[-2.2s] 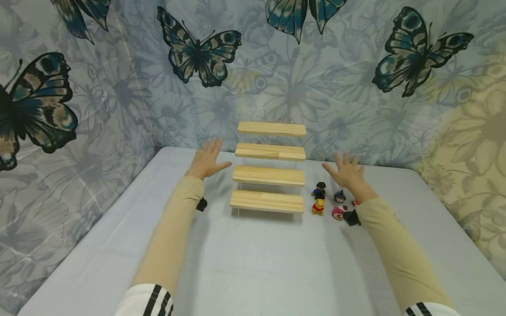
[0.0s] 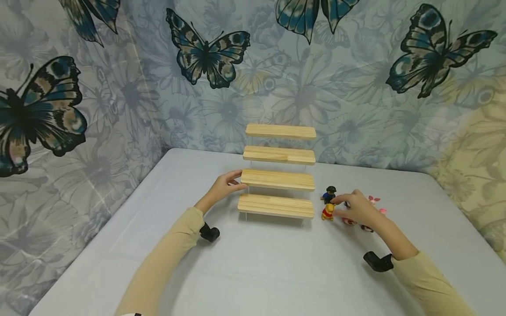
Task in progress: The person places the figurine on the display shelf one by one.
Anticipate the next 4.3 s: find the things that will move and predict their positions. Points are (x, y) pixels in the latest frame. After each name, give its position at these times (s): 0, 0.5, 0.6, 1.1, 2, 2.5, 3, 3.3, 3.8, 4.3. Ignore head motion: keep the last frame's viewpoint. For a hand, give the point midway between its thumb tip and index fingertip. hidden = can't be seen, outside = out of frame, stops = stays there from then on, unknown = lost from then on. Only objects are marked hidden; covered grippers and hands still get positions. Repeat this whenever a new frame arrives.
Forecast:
yellow Winnie the Pooh figurine: (328, 212) (328, 212) (328, 212) (330, 212) (324, 202) (326, 195) (326, 188) (327, 186) (324, 179) (319, 172)
right hand: (339, 209) (341, 209) (340, 209) (341, 209) (333, 199) (335, 191) (336, 184) (339, 183) (339, 174) (332, 165)

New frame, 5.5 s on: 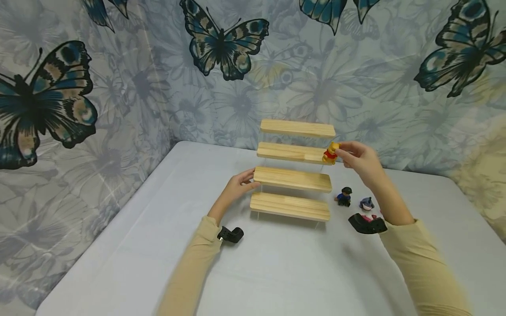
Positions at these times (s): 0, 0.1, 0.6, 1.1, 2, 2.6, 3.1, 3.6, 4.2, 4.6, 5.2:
yellow Winnie the Pooh figurine: (330, 154) (329, 152) (329, 141) (321, 130) (290, 122) (278, 120) (273, 120) stops
right hand: (344, 148) (343, 146) (341, 136) (334, 124) (302, 115) (289, 113) (283, 112) (282, 113) (288, 118) (292, 125) (303, 147)

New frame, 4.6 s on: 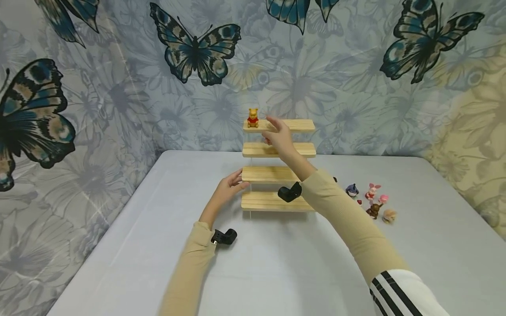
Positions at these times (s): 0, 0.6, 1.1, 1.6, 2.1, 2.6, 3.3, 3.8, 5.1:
round pink bear figurine: (360, 204) (360, 204) (360, 204) (360, 204) (360, 204) (360, 204) (360, 204) (351, 208) (347, 201)
right hand: (271, 123) (282, 143) (306, 163) (332, 163) (354, 180) (363, 189) (364, 202) (362, 204) (359, 200)

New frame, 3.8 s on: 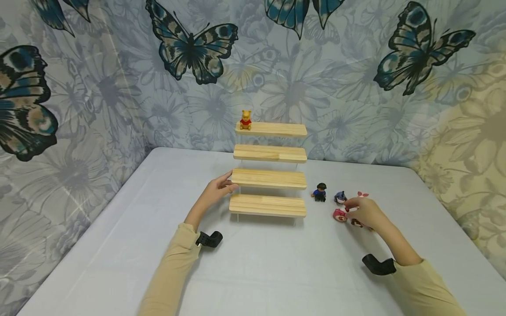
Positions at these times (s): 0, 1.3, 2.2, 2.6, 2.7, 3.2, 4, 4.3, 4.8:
round pink bear figurine: (341, 215) (337, 208) (330, 194) (328, 190) (328, 188) (323, 183) (312, 170) (310, 163) (301, 155)
right hand: (352, 211) (348, 207) (343, 190) (340, 186) (340, 184) (339, 177) (330, 166) (328, 160) (321, 151)

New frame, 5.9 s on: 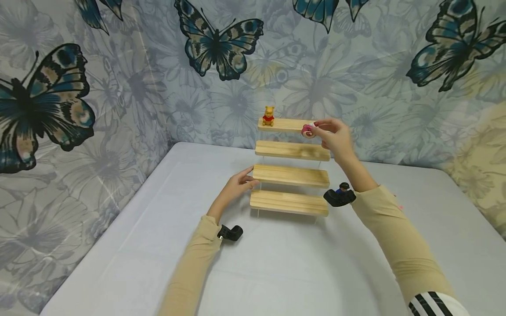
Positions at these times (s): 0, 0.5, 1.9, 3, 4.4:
round pink bear figurine: (309, 131) (298, 125) (287, 121) stops
right hand: (320, 125) (308, 119) (297, 114) (301, 116) (332, 130)

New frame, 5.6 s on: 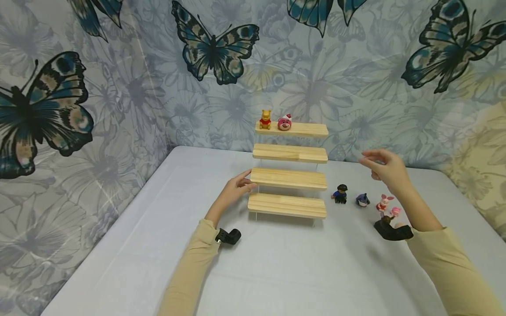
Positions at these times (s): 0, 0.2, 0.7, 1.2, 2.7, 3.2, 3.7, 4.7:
brown bear figurine: (386, 221) (386, 221) (386, 221) (386, 221) (380, 222) (379, 222) (379, 215) (367, 193)
right hand: (368, 157) (373, 164) (382, 179) (390, 197) (390, 217) (390, 216) (390, 208) (379, 185)

